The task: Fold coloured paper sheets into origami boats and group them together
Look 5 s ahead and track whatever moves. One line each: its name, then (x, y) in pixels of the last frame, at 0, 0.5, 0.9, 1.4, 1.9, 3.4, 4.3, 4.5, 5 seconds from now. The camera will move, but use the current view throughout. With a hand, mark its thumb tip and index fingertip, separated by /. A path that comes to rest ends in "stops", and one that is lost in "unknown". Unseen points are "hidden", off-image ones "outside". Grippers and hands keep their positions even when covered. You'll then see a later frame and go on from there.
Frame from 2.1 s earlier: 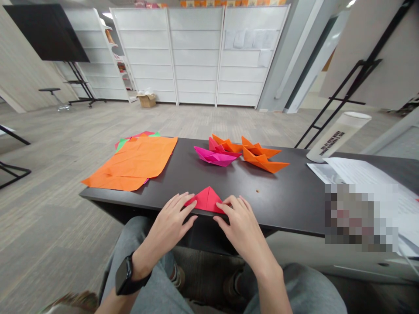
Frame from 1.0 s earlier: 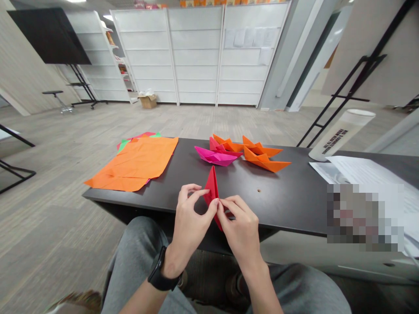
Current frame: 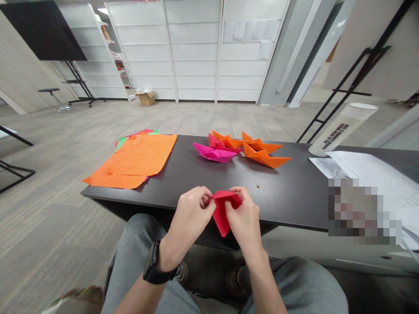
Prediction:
red origami paper boat: (223, 209) (220, 199) (215, 198) (213, 198) (213, 198) (216, 202) (217, 189) stops
left hand: (209, 200)/(214, 202) (205, 192)/(211, 192) (202, 191)/(213, 189) (196, 205)/(213, 203) (202, 231)/(216, 207) (212, 195)/(216, 184) (212, 175)/(211, 173) (211, 175)/(208, 172) (209, 176)/(204, 175)
right hand: (229, 199)/(227, 192) (229, 196)/(223, 186) (231, 196)/(219, 185) (230, 207)/(212, 194) (223, 215)/(206, 204) (233, 201)/(225, 199) (226, 183)/(222, 185) (228, 181)/(224, 182) (230, 179)/(226, 182)

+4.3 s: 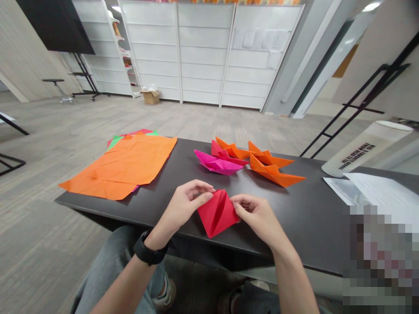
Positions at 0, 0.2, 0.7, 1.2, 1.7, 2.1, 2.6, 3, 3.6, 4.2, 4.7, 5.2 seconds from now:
red origami paper boat: (218, 212) (219, 212) (219, 214) (217, 210) (218, 202) (213, 201) (215, 204) (216, 205) (217, 207) (216, 196) (216, 197) (218, 209)
left hand: (213, 195)/(211, 190) (212, 193)/(209, 188) (209, 196)/(204, 192) (202, 195)/(199, 187) (195, 191)/(196, 193) (194, 190)/(196, 189) (192, 191)/(200, 189) (198, 201)/(200, 201) (198, 199)/(199, 200) (193, 193)/(191, 189) (196, 196)/(198, 193) (204, 213)/(205, 213)
right hand: (230, 205)/(224, 206) (232, 203)/(227, 203) (234, 202)/(229, 203) (235, 198)/(232, 194) (239, 196)/(240, 198) (234, 198)/(233, 197) (235, 197)/(234, 191) (235, 196)/(233, 192) (233, 199)/(231, 197) (238, 194)/(238, 194) (236, 200)/(232, 185) (230, 206)/(221, 206)

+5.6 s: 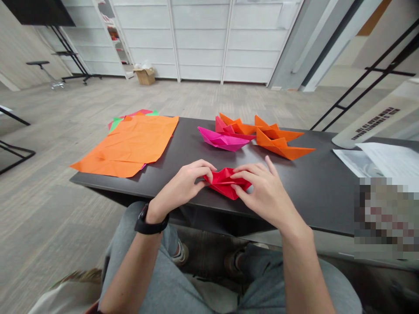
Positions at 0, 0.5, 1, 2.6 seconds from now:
red origami paper boat: (226, 182) (225, 176) (226, 169) (219, 166)
left hand: (207, 180)/(212, 187) (206, 176)/(206, 177) (202, 170)/(195, 167) (209, 173)/(196, 152)
right hand: (235, 182)/(231, 182) (239, 171)/(238, 176) (243, 173)/(251, 157) unknown

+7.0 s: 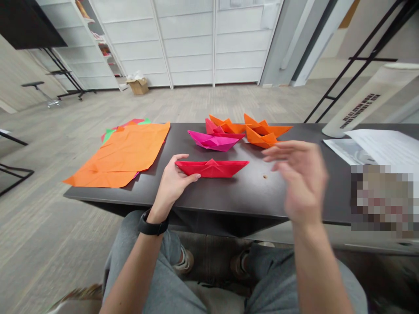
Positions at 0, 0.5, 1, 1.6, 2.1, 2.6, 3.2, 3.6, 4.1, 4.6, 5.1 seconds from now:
red origami paper boat: (212, 168) (216, 173) (219, 166) (213, 169) (213, 177) (215, 172) (217, 170) (219, 171) (271, 154) (274, 155) (269, 150)
left hand: (202, 177)/(189, 157) (203, 181)/(190, 160) (190, 164)/(187, 163) (191, 162)/(191, 168) (191, 162)/(192, 167) (191, 163)/(186, 162) (193, 166)/(188, 155) (199, 174)/(191, 153) stops
right hand: (267, 162)/(266, 148) (231, 175)/(235, 175) (236, 169)/(240, 169) (239, 167)/(239, 175) (230, 180)/(233, 164) (239, 167)/(240, 167) (231, 179)/(240, 157) (232, 180)/(236, 171) (286, 165)/(294, 156) (286, 163)/(296, 154) (273, 152)/(268, 154)

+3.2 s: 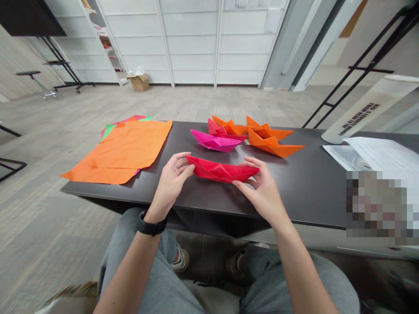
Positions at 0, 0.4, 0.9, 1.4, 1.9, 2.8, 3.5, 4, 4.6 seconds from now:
red origami paper boat: (220, 170) (221, 171) (273, 157) (275, 157) (270, 153) (268, 154) (273, 156) stops
left hand: (196, 165)/(191, 154) (202, 173)/(194, 152) (203, 174)/(193, 153) (203, 175)/(193, 153) (202, 174)/(193, 153) (201, 173)/(192, 154) (202, 174)/(193, 154) (201, 173)/(193, 154) (200, 170)/(198, 167)
right hand: (233, 180)/(244, 159) (234, 181)/(238, 172) (287, 168)/(296, 159) (287, 167)/(297, 158) (275, 154)/(270, 156) (276, 153)/(270, 149) (286, 177)/(273, 163) (274, 166)/(275, 156) (206, 300)/(207, 295)

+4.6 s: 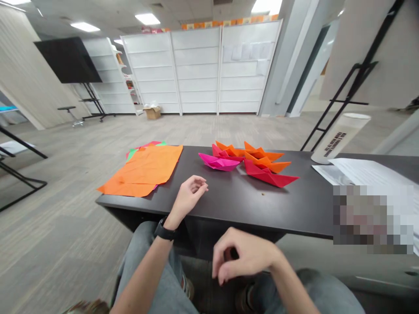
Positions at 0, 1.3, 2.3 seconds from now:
orange paper sheet: (147, 166) (172, 200) (196, 211)
left hand: (207, 185)/(206, 183) (186, 227)/(193, 224) (222, 255)/(228, 263)
right hand: (215, 282)/(215, 286) (193, 293)/(192, 290) (246, 230)/(229, 212)

